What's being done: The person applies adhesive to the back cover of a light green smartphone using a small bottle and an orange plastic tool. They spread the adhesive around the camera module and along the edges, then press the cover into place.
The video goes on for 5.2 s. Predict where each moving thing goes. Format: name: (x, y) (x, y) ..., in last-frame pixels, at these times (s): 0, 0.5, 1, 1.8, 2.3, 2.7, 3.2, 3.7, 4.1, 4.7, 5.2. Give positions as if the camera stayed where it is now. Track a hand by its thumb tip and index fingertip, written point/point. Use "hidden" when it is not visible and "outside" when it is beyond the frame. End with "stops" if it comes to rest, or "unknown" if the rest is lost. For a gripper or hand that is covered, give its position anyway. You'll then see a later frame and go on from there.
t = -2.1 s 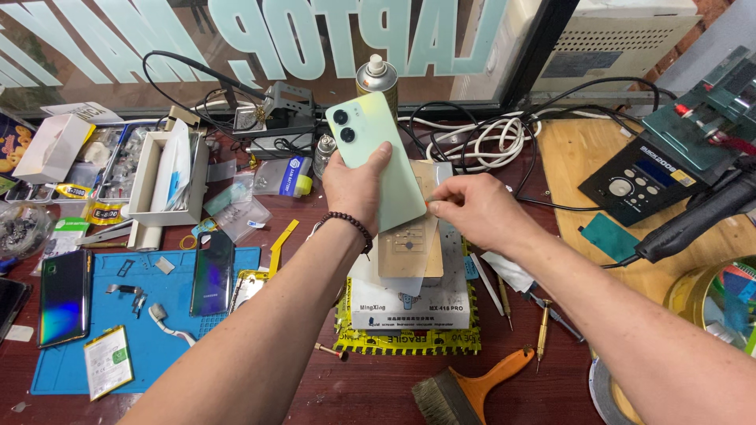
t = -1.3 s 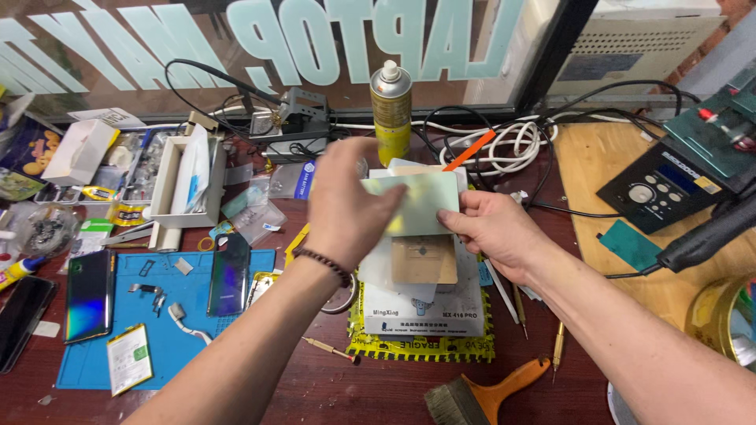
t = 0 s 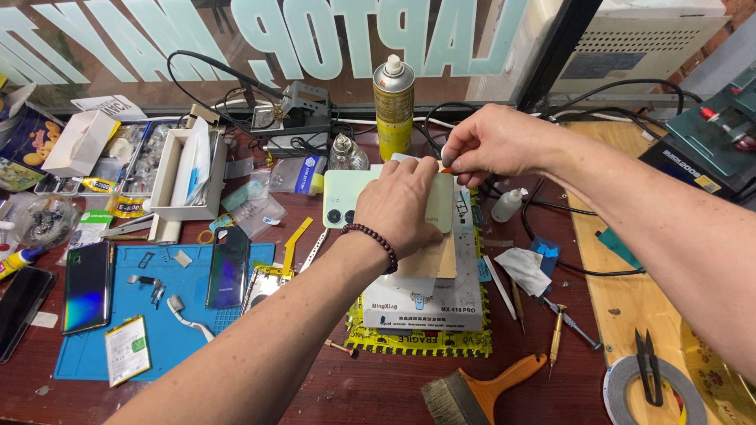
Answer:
right hand: (454, 167)/(450, 168) (457, 170)/(450, 170) (460, 173)/(449, 172) (451, 181)/(447, 179) (450, 180)/(447, 179) (452, 182)/(448, 181) (450, 186)/(449, 184) (451, 190)/(449, 188) (451, 192)/(449, 190) (451, 196)/(448, 195) (453, 201)/(449, 199)

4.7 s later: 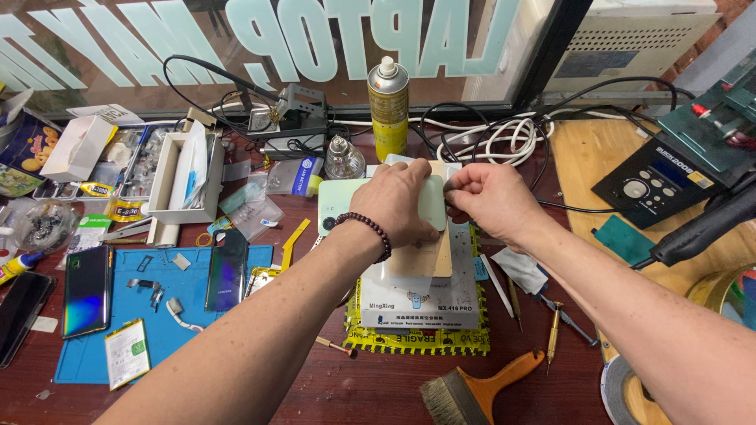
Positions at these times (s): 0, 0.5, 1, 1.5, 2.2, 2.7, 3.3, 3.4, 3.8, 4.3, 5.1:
light green smartphone: (382, 205) (381, 206) (382, 205) (381, 205) (381, 206) (382, 207) (382, 206) (382, 206) (382, 207) (380, 210) (396, 228)
left hand: (432, 239)/(423, 181) (432, 239)/(422, 181) (431, 239)/(422, 182) (432, 238)/(422, 181) (432, 239)/(422, 180) (432, 238)/(422, 180) (432, 238)/(423, 178) (432, 238)/(423, 178) (433, 241)/(423, 179) (427, 225)/(421, 172) (420, 185)/(389, 152)
right hand: (447, 195)/(444, 194) (448, 200)/(445, 198) (449, 203)/(446, 202) (449, 207)/(446, 206) (450, 216)/(448, 213) (452, 220)/(450, 216) (451, 224)/(453, 221) (451, 225)/(452, 221) (451, 228)/(454, 223) (448, 226)/(447, 224) (445, 183)/(442, 180)

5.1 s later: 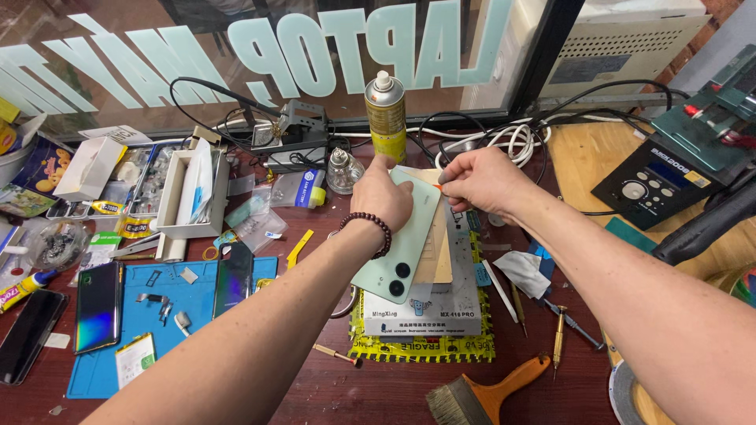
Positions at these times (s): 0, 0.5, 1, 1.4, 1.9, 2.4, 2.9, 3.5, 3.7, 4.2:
left hand: (419, 193)/(388, 162) (441, 231)/(393, 172) stops
right hand: (444, 190)/(441, 188) (443, 194)/(442, 190) (444, 197)/(444, 194) (446, 197)/(445, 194) (445, 200)/(445, 200) (444, 202)/(444, 203) (445, 200)/(445, 200) (442, 204)/(445, 203) stops

